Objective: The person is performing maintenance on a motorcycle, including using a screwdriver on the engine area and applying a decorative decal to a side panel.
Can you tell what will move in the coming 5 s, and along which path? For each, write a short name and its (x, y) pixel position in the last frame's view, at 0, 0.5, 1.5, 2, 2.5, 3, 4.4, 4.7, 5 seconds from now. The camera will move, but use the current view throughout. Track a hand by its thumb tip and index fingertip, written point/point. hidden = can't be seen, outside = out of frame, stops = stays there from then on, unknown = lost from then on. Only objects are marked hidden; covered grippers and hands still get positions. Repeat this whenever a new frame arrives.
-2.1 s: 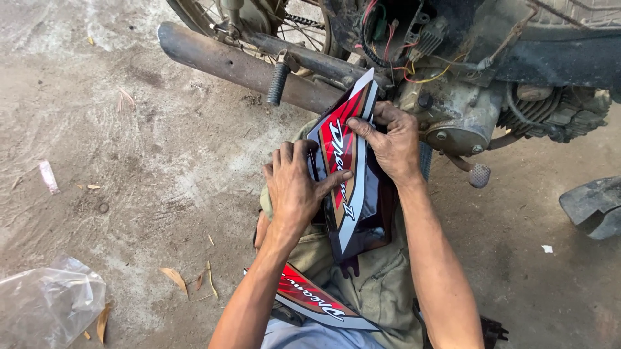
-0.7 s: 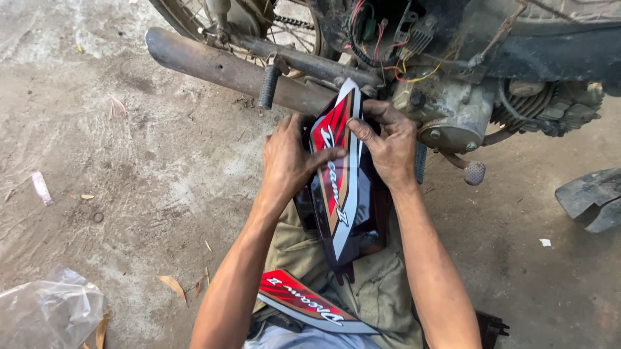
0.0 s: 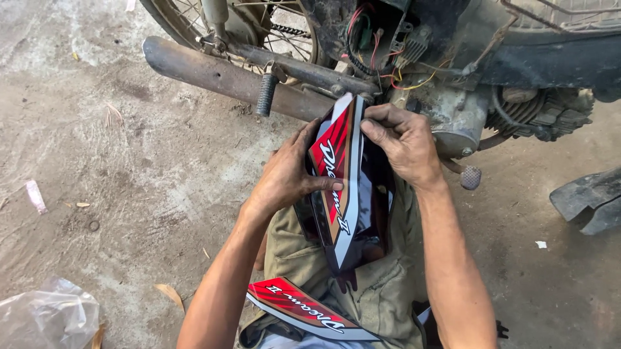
glossy dark maroon side panel: (347, 197) (345, 203) (368, 252) (356, 267) (368, 252) (369, 257) (364, 279) (365, 275) (367, 271)
red Dream II decal: (336, 177) (337, 197) (363, 250) (344, 285) (356, 284) (354, 282) (351, 280) (351, 275) (353, 273)
white decal backing paper: hidden (342, 143) (381, 170) (356, 221) (366, 234) (367, 230) (397, 198) (402, 187) (417, 170)
left hand: (343, 189)/(318, 121) (340, 217)/(317, 137) (353, 278)/(355, 172) (339, 300)/(337, 220) (352, 305)/(343, 219) (355, 307)/(342, 217) (354, 255)/(338, 214) (360, 245)/(338, 213) (364, 234)/(342, 215)
right hand: (361, 124)/(359, 117) (365, 149)/(359, 147) (411, 226)/(422, 201) (380, 269)/(389, 246) (386, 279)/(385, 251) (383, 230)/(393, 208) (468, 139)/(479, 131) (480, 127)/(490, 121) (512, 108)/(507, 111)

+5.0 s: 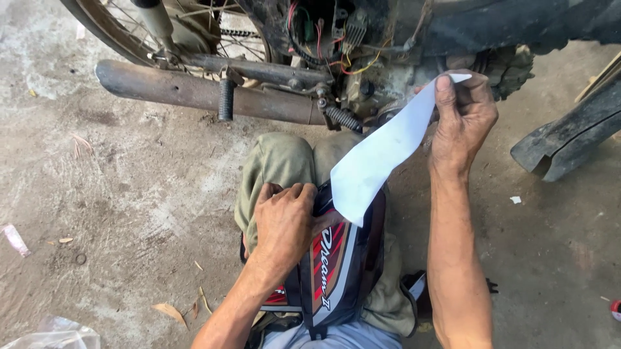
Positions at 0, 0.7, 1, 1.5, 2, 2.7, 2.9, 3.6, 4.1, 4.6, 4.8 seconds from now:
glossy dark maroon side panel: (342, 254) (339, 255) (337, 259) (329, 265) (334, 258) (338, 256) (342, 247) (339, 232) (335, 230) (334, 232) (329, 231)
red Dream II decal: (329, 258) (330, 258) (330, 264) (323, 263) (325, 260) (328, 256) (332, 251) (328, 237) stops
white decal backing paper: (383, 150) (409, 108) (448, 76) (470, 196) (407, 199) stops
left hand: (334, 219)/(311, 204) (356, 211)/(312, 208) (357, 203)/(310, 209) (358, 192)/(307, 194) (361, 203)/(342, 166) (361, 208)/(326, 152) (361, 213)/(325, 152) (350, 269)/(314, 211) (344, 304)/(307, 248) (328, 341)/(308, 295) (346, 335)/(338, 282)
right hand: (443, 77)/(440, 80) (496, 42)/(505, 39) (548, 32)/(546, 36) (487, 179)/(503, 166) (361, 244)/(382, 208) (368, 222)/(380, 192) stops

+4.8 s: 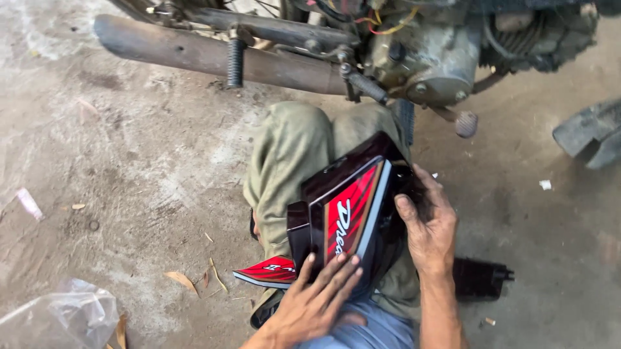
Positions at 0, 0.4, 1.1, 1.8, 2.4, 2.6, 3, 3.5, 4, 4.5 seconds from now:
glossy dark maroon side panel: (351, 213) (353, 213) (353, 223) (357, 229) (356, 231) (355, 229) (353, 231) (353, 234) (354, 230) (349, 217)
red Dream II decal: (347, 221) (348, 219) (345, 228) (344, 232) (346, 232) (347, 231) (345, 231) (345, 234) (344, 232) (343, 226)
left hand: (365, 321)/(359, 267) (364, 281)/(339, 221) (338, 243)/(319, 193) (351, 212)/(339, 162) (356, 192)/(341, 163) (358, 193)/(340, 148) (374, 162)/(347, 139) (384, 161)/(363, 140) (369, 183)/(349, 128) (335, 259)/(286, 194)

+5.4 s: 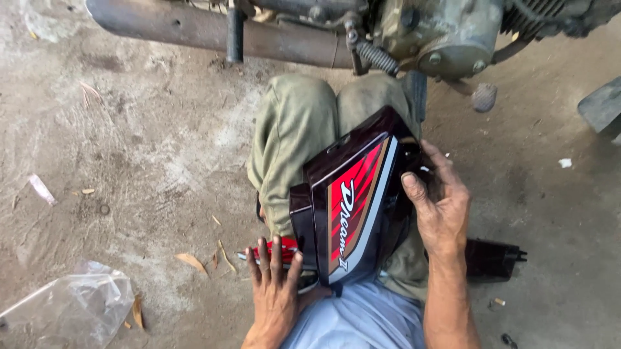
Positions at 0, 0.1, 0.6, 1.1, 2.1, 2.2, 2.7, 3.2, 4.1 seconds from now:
glossy dark maroon side panel: (354, 199) (356, 200) (361, 203) (362, 205) (369, 206) (373, 205) (377, 201) (365, 197) (366, 202)
red Dream II decal: (351, 207) (352, 209) (354, 208) (354, 205) (358, 210) (360, 211) (365, 203) (355, 202) (356, 205)
left hand: (333, 294)/(301, 249) (336, 301)/(307, 249) (347, 208)/(323, 166) (353, 169)/(323, 163) (409, 131)/(377, 106) (411, 136)/(379, 99) (397, 200)/(376, 139) (374, 258)/(356, 210) (380, 292)/(373, 237)

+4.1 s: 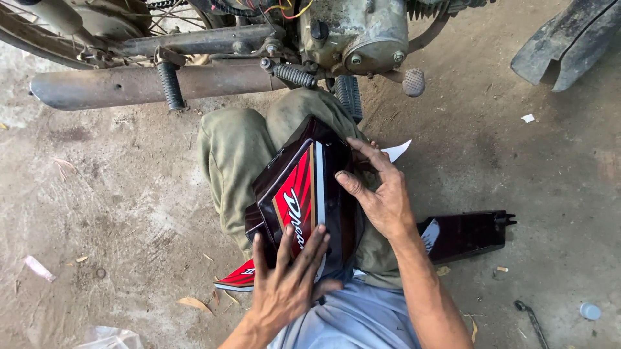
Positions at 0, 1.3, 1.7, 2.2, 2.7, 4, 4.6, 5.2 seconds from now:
glossy dark maroon side panel: (309, 206) (307, 210) (306, 202) (305, 202) (298, 206) (305, 225) (310, 222) (310, 222)
red Dream II decal: (299, 210) (300, 211) (298, 209) (300, 210) (294, 212) (282, 212) (279, 203) (279, 205)
left hand: (346, 288)/(327, 236) (334, 237)/(328, 190) (326, 295)/(327, 257) (303, 316)/(313, 292) (308, 256)/(249, 182) (243, 250)/(230, 211) (257, 253)/(238, 205) (260, 253)/(244, 205)
right hand: (337, 181)/(349, 144) (334, 179)/(346, 142) (333, 179)/(346, 142) (333, 178)/(345, 140) (327, 185)/(344, 145) (358, 223)/(355, 190) (360, 232)/(361, 195) (359, 237)/(361, 198)

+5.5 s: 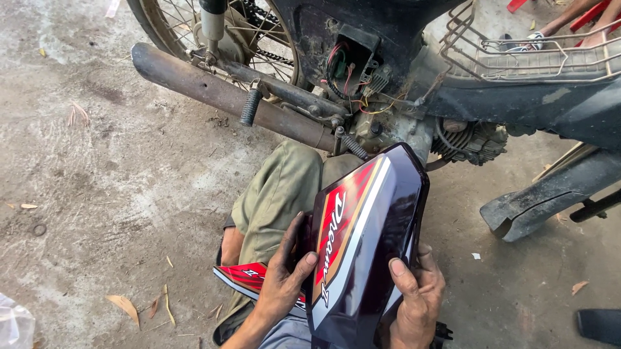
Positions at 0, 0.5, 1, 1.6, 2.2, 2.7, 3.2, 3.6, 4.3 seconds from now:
glossy dark maroon side panel: (362, 247) (362, 247) (362, 247) (351, 240) (351, 236) (352, 239) (350, 239) (349, 232) (343, 232)
red Dream II decal: (341, 226) (340, 226) (340, 226) (330, 216) (328, 211) (331, 212) (330, 232) (330, 210) (324, 218)
left hand: (315, 256)/(303, 217) (315, 256)/(303, 217) (315, 257)/(302, 218) (348, 297)/(345, 253) (350, 258)/(345, 222) (355, 225)/(350, 196) (357, 191)/(352, 165) (357, 237)/(349, 203) (349, 304)/(337, 267)
right hand: (396, 269)/(400, 241) (397, 268)/(402, 240) (396, 267)/(401, 241) (382, 247)/(380, 224) (372, 234)/(371, 215) (374, 233)/(376, 209) (373, 231)/(376, 209) (373, 229)/(374, 208) (372, 232)/(371, 215)

